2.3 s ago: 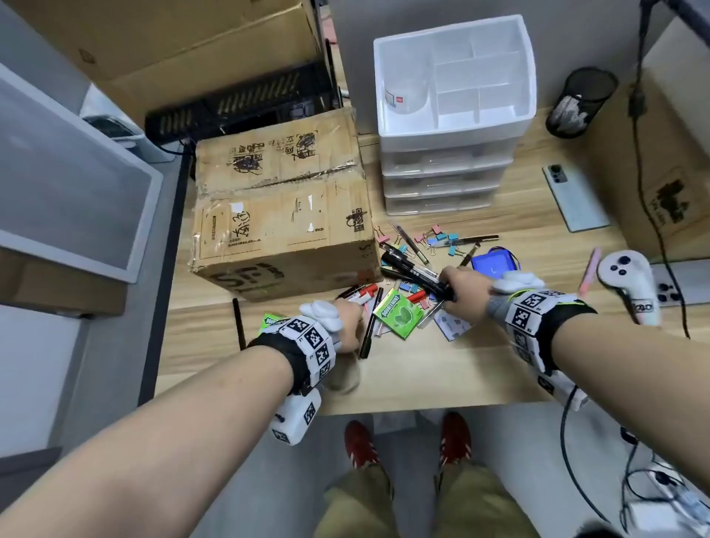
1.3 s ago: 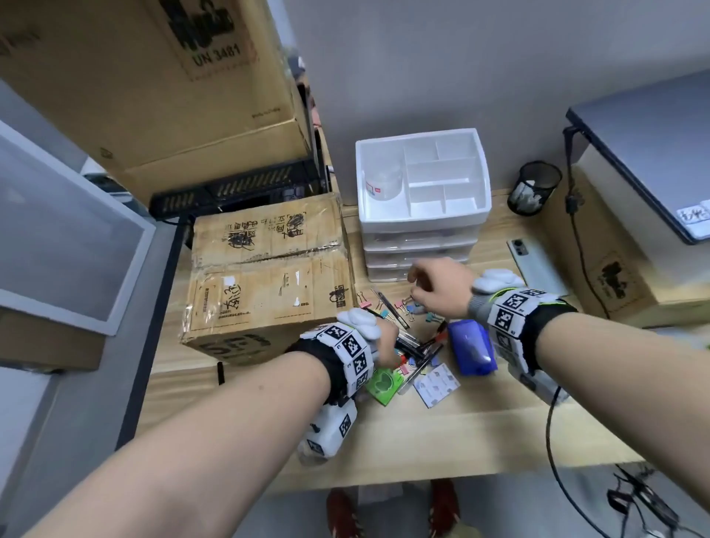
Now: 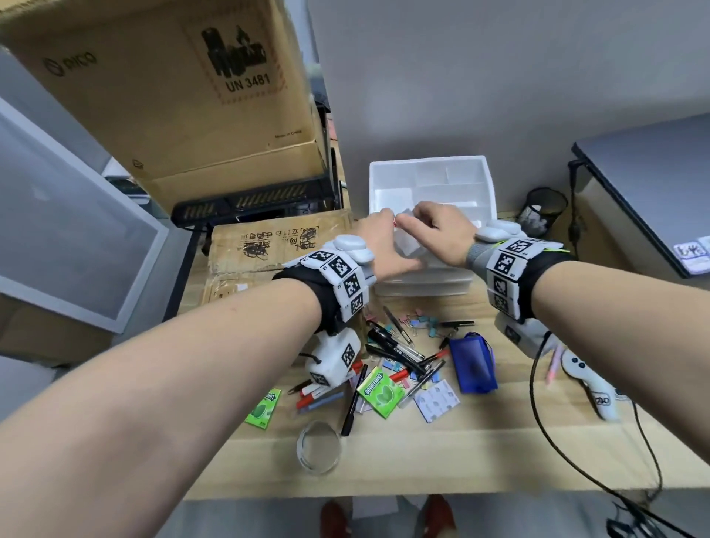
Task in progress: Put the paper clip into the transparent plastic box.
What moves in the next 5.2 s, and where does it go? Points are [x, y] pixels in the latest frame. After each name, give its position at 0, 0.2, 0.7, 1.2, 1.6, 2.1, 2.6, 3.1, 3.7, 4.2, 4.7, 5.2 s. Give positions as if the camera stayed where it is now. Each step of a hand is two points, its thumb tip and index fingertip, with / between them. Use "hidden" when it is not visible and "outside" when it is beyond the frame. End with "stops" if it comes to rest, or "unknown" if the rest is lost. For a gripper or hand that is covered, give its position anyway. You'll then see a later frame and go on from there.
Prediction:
transparent round plastic box: [406, 236] [422, 262] [424, 301] [425, 340] [417, 376] [412, 367] [407, 369] [408, 372] [405, 374] [405, 383] [396, 391] [397, 392]
clear gel pen: [423, 383] [423, 383] [423, 383] [423, 383] [423, 383] [423, 383] [423, 383] [423, 383] [423, 383] [431, 370] [416, 378] [415, 391]
slim black pen: [455, 324] [455, 324] [455, 324] [455, 324] [455, 324] [430, 333] [433, 342] [434, 342] [431, 338] [456, 338] stops
left hand: [428, 263]/[394, 238] [446, 287]/[421, 270] [440, 340]/[413, 311] [442, 387]/[420, 336] [423, 410]/[409, 370] [422, 396]/[404, 353] [417, 396]/[400, 354] [418, 400]/[402, 357] [413, 405]/[398, 362] [414, 416]/[397, 370] [403, 423]/[388, 379] [404, 427]/[389, 381]
right hand: [398, 216]/[417, 230] [418, 238]/[429, 257] [444, 299]/[444, 293] [437, 335]/[411, 338] [428, 337]/[429, 354] [447, 340]/[441, 329] [451, 335]/[441, 336] [456, 343]/[445, 338] [446, 349]/[445, 342] [445, 382]/[439, 377] [422, 390]/[427, 376] [425, 393]/[430, 389]

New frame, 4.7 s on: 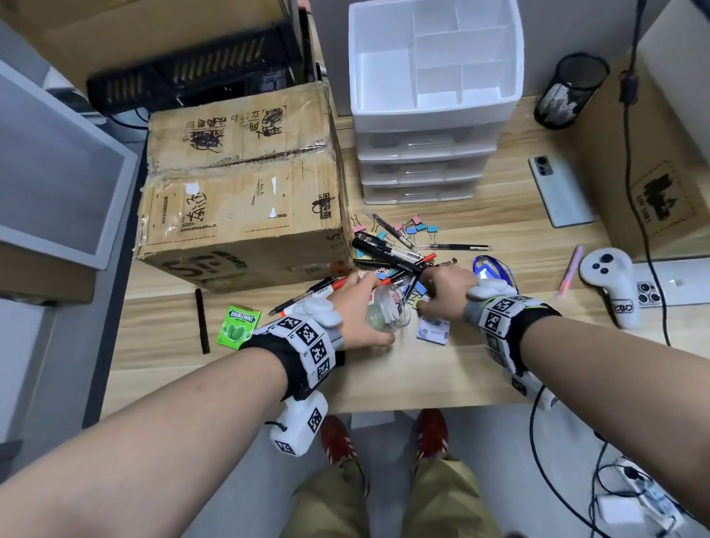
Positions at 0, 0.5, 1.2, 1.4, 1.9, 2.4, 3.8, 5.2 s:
transparent round plastic box: [388, 307] [388, 309] [383, 309] [381, 309] [381, 306] [372, 295] [361, 298] [360, 301]
clear gel pen: [410, 288] [410, 303] [408, 326] stops
red and black pen: [424, 261] [379, 278] stops
blue binder clip: hidden hidden hidden hidden hidden hidden [391, 293] [407, 284]
left hand: [396, 339]/[378, 294] [396, 343]/[379, 296] [392, 343]/[374, 293] [392, 343]/[372, 291] [389, 341]/[369, 292] [382, 325]/[366, 277] [371, 322]/[352, 279] [369, 326]/[351, 282]
right hand: [417, 305]/[423, 290] [421, 308]/[427, 304] [405, 298]/[420, 292] [409, 299]/[422, 300] [406, 288]/[410, 295] [387, 294]/[377, 289] [407, 298]/[404, 286] [407, 270]/[395, 277]

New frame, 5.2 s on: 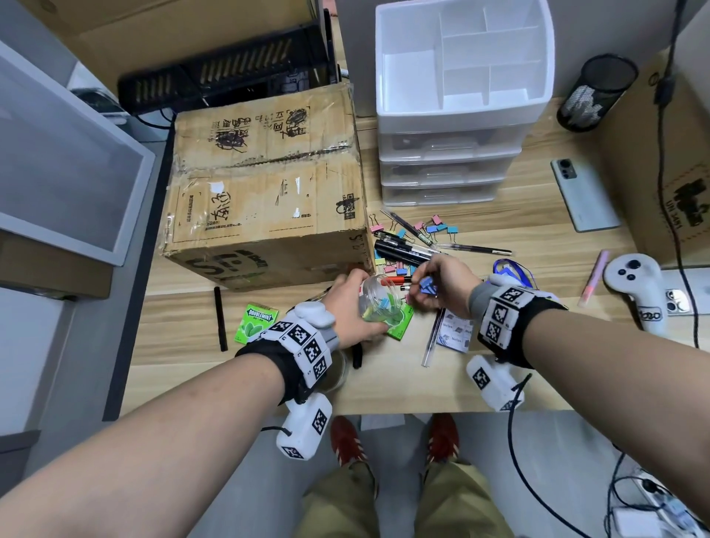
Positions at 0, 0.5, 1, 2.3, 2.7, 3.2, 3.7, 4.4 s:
transparent round plastic box: [379, 302] [380, 303] [380, 300] [396, 291] [397, 282] [402, 280] [400, 283] [397, 282]
left hand: [389, 328]/[371, 283] [389, 331]/[370, 285] [392, 327]/[370, 285] [411, 323]/[397, 285] [412, 308]/[393, 273] [422, 305]/[396, 271] [417, 309]/[399, 276] [412, 307]/[393, 272]
right hand: [427, 272]/[416, 279] [416, 300]/[403, 296] [428, 266]/[424, 268] [465, 235]/[457, 230] [450, 244]/[455, 227] [423, 244]/[421, 222] [415, 244]/[418, 230] [436, 245]/[430, 244]

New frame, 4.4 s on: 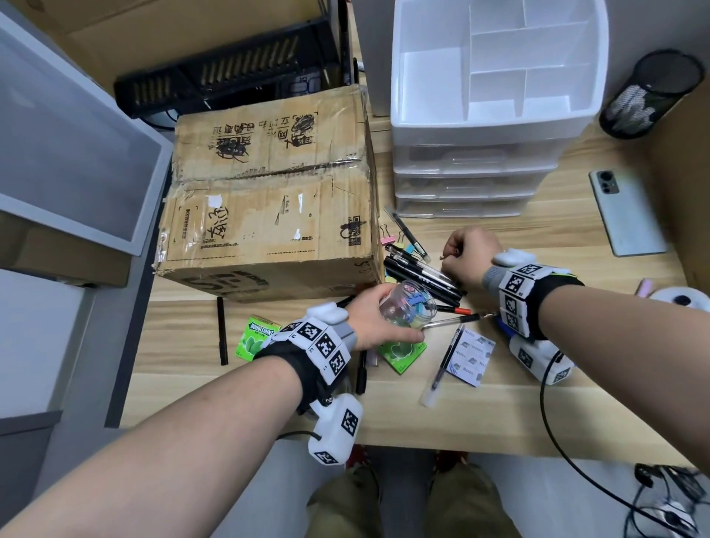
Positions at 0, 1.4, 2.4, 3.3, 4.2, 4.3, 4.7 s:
transparent round plastic box: [407, 306] [411, 305] [392, 322] [400, 317] [383, 319] stops
bunch of black pens: [424, 276] [424, 276] [424, 276] [424, 276] [424, 276] [407, 273] [406, 260]
left hand: [422, 337]/[403, 293] [431, 340]/[412, 300] [406, 355]/[390, 309] [418, 351]/[404, 313] [398, 348]/[384, 314] stops
right hand: [452, 263]/[446, 262] [421, 290]/[415, 292] [471, 305]/[477, 302] [470, 259]/[465, 250] [439, 289]/[429, 296] [444, 284]/[433, 291] [420, 289]/[419, 278]

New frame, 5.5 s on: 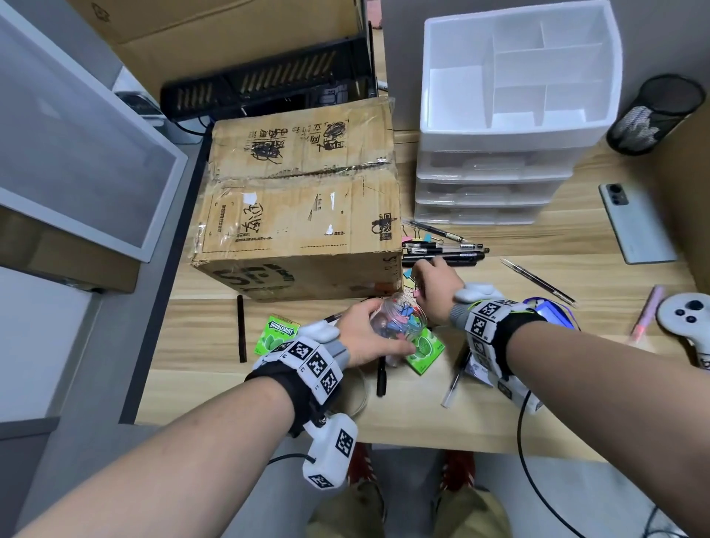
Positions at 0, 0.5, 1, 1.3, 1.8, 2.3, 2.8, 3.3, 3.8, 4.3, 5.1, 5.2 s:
bunch of teal binder clips: hidden hidden hidden hidden hidden hidden hidden hidden hidden [428, 269] [396, 311] [395, 312]
left hand: [415, 347]/[400, 317] [409, 345]/[396, 318] [417, 343]/[403, 314] [413, 348]/[402, 314] [408, 350]/[391, 309] [404, 346]/[389, 307] [399, 343]/[385, 306] [398, 343]/[382, 305] [394, 344]/[382, 308] [407, 343]/[386, 307] [400, 348]/[387, 303] [402, 351]/[389, 304]
right hand: [422, 290]/[418, 274] [423, 295]/[415, 294] [406, 304]/[408, 297] [418, 313]/[398, 308] [451, 273]/[438, 268] [422, 298]/[419, 268] [407, 302]/[403, 273] [417, 299]/[415, 278] [426, 287]/[424, 282] [420, 280]/[418, 277] [438, 293]/[422, 295] [430, 298]/[420, 296]

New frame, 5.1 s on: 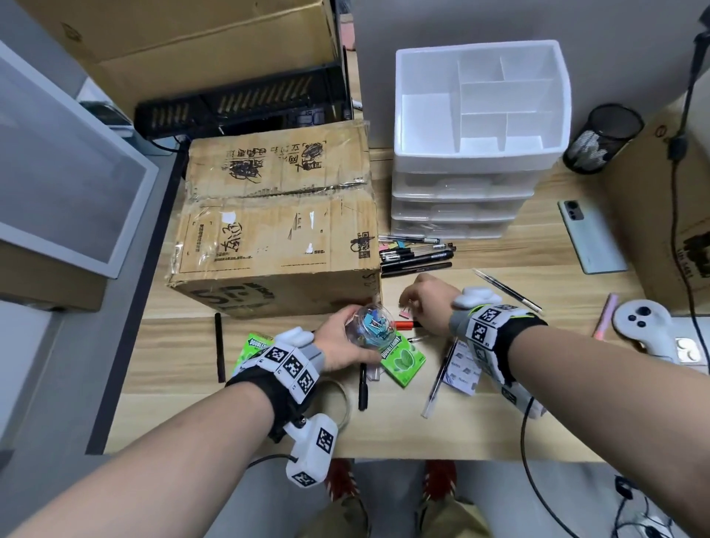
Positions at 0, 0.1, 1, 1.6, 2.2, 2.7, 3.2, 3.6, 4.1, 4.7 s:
bunch of black pens: [416, 260] [416, 260] [416, 260] [396, 278] [410, 305] stops
right hand: [415, 306]/[400, 308] [408, 311]/[398, 309] [400, 300]/[393, 299] [407, 265]/[401, 252] [389, 268]/[379, 245] [402, 268]/[399, 267] [399, 278]/[400, 269] [404, 280]/[404, 272] [407, 278]/[409, 275] [424, 277]/[423, 282]

